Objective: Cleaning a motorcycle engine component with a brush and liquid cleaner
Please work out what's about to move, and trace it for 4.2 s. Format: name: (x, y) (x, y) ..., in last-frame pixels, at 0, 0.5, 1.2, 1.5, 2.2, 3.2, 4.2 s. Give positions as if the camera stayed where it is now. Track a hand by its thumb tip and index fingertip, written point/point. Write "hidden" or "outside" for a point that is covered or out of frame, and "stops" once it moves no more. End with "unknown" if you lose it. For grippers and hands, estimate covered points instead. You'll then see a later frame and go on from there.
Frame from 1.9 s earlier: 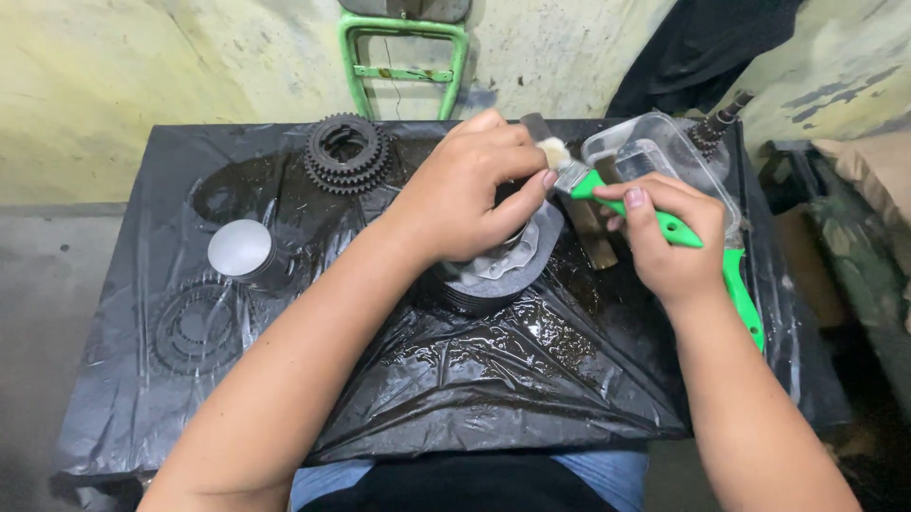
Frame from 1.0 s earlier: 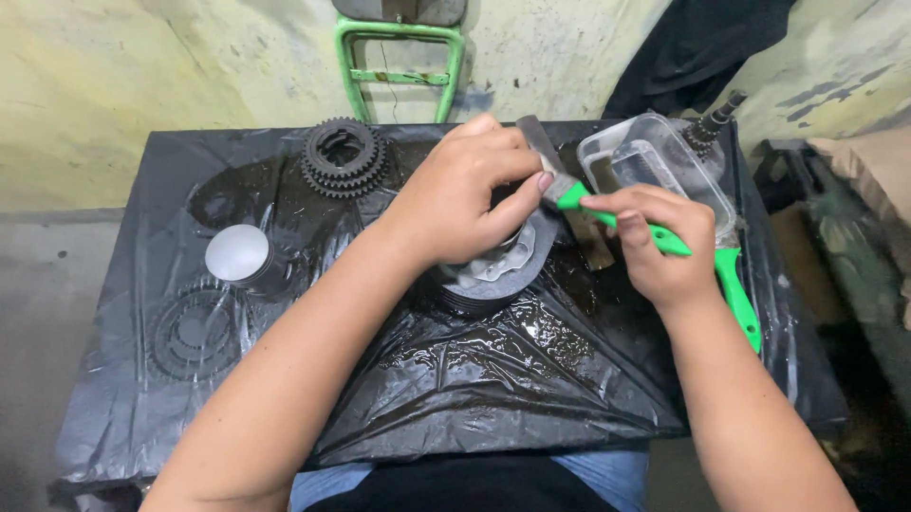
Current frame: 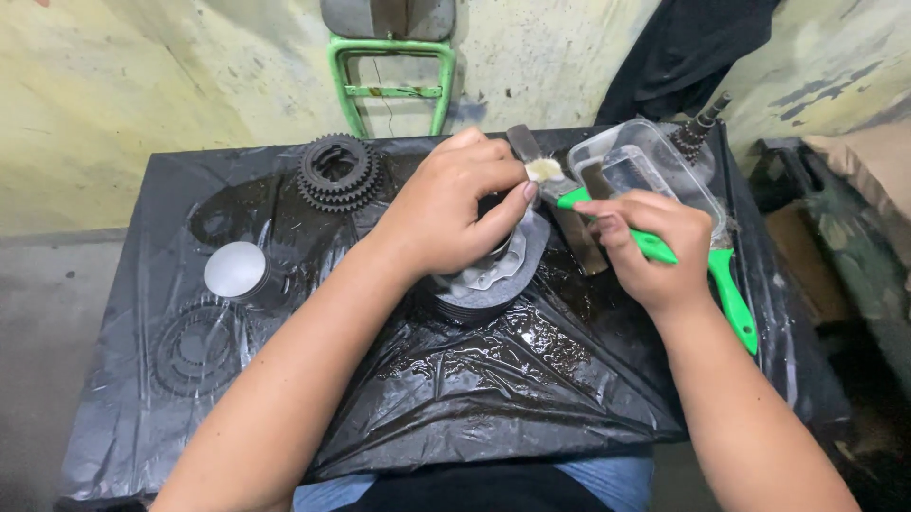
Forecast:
right hand: (604, 216)/(579, 210) (623, 192)/(587, 202) (621, 193)/(588, 203) (602, 209)/(566, 217) (626, 194)/(585, 209) (607, 198)/(577, 204) (615, 193)/(580, 204)

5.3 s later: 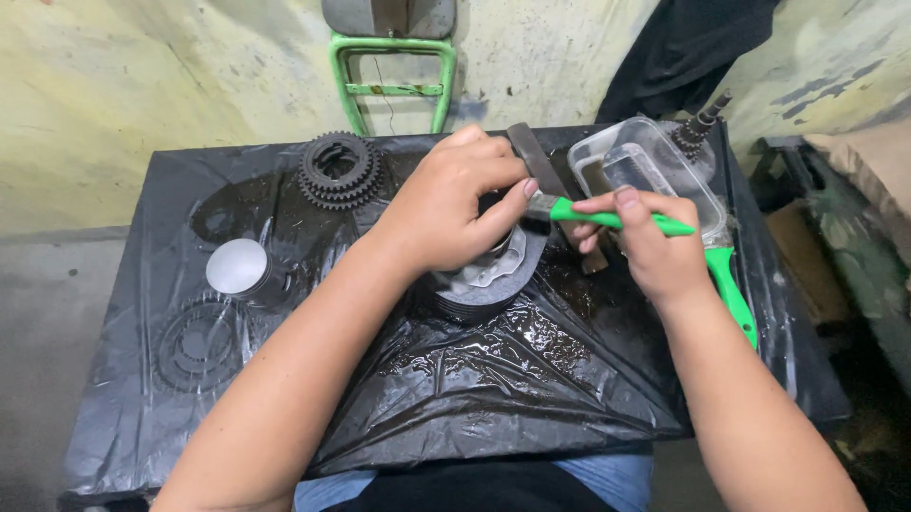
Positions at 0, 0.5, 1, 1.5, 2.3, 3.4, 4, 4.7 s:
right hand: (619, 193)/(579, 209) (603, 203)/(569, 215) (602, 199)/(572, 208) (603, 196)/(575, 200) (615, 190)/(584, 199) (618, 182)/(588, 193) (617, 189)/(582, 200) (603, 198)/(574, 206)

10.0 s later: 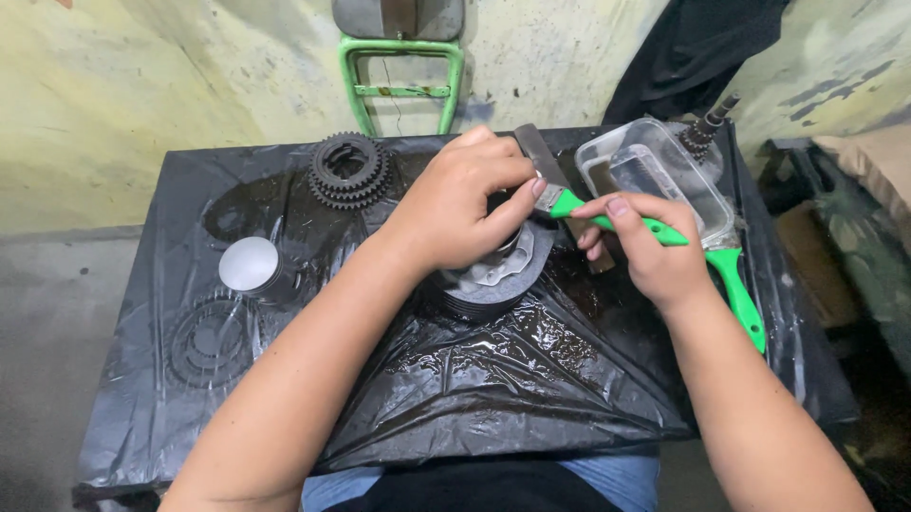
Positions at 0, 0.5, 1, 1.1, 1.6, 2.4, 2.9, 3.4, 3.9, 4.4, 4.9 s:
small green-handled paintbrush with white bristles: (596, 215) (599, 211) (599, 216) (600, 207) (594, 219) (600, 208) (610, 192) (622, 202) (636, 224) (624, 217) (632, 215)
right hand: (609, 200)/(579, 214) (608, 202)/(579, 212) (616, 203)/(585, 218) (613, 199)/(587, 209) (612, 209)/(576, 222) (620, 198)/(582, 204) (625, 186)/(596, 185) (641, 193)/(607, 194) (682, 197)/(639, 215) (644, 201)/(606, 215) (657, 193)/(616, 212)

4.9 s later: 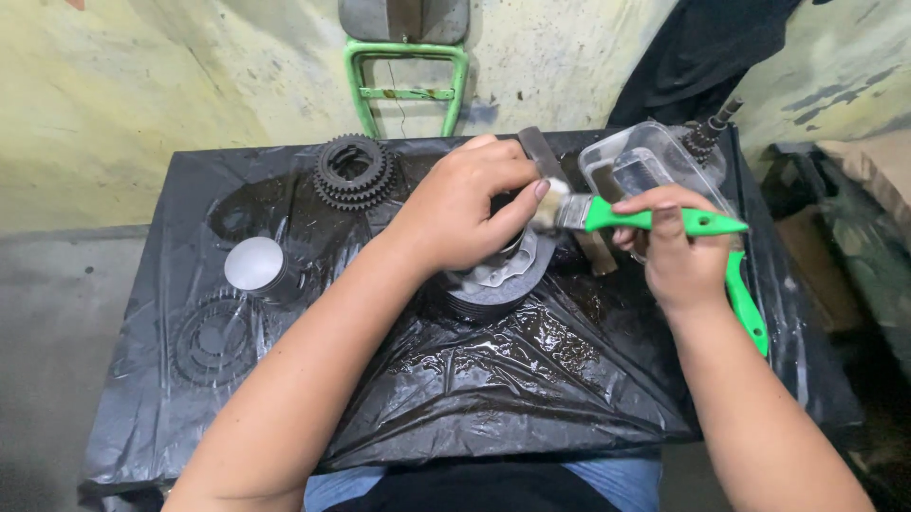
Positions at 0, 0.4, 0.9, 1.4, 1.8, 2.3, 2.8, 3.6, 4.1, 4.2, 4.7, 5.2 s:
small green-handled paintbrush with white bristles: (635, 218) (642, 213) (619, 243) (639, 226) (633, 211) (586, 208) (639, 229) (641, 240) (620, 225) (635, 232) (598, 278) (650, 240)
right hand: (660, 195)/(619, 214) (692, 177)/(633, 202) (659, 190)/(610, 233) (695, 182)/(631, 213) (663, 183)/(620, 202) (589, 211)/(573, 197) (673, 199)/(631, 223) (672, 201)/(633, 234) (638, 206)/(608, 221) (676, 204)/(628, 227) (626, 257)/(587, 277) (692, 197)/(652, 233)

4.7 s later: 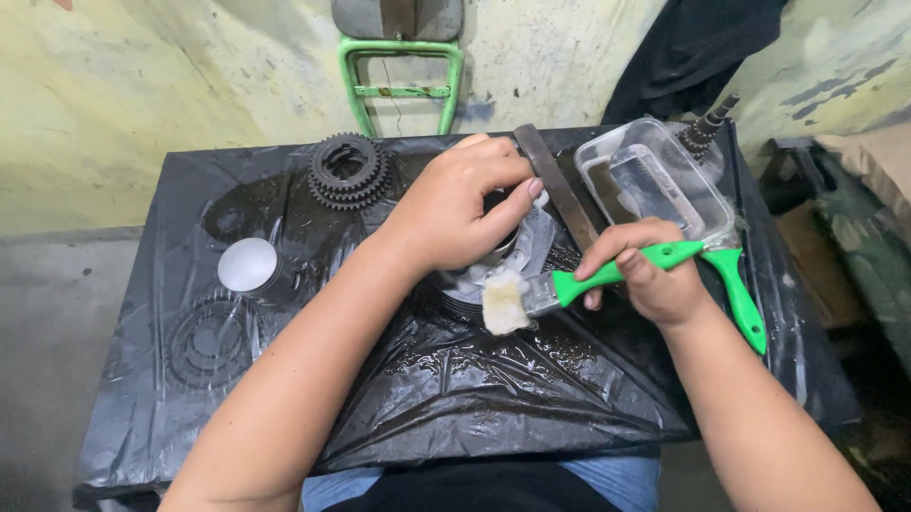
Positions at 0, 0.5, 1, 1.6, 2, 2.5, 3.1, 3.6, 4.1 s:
small green-handled paintbrush with white bristles: (594, 277) (646, 239) (592, 281) (641, 226) (634, 254) (578, 285) (614, 264) (613, 219) (629, 237)
right hand: (621, 256)/(583, 276) (687, 195)/(648, 231) (607, 265)/(582, 275) (684, 189)/(654, 217) (669, 212)/(636, 245) (588, 280)/(564, 286) (637, 230)/(605, 256) (614, 204)/(606, 214) (650, 213)/(624, 228)

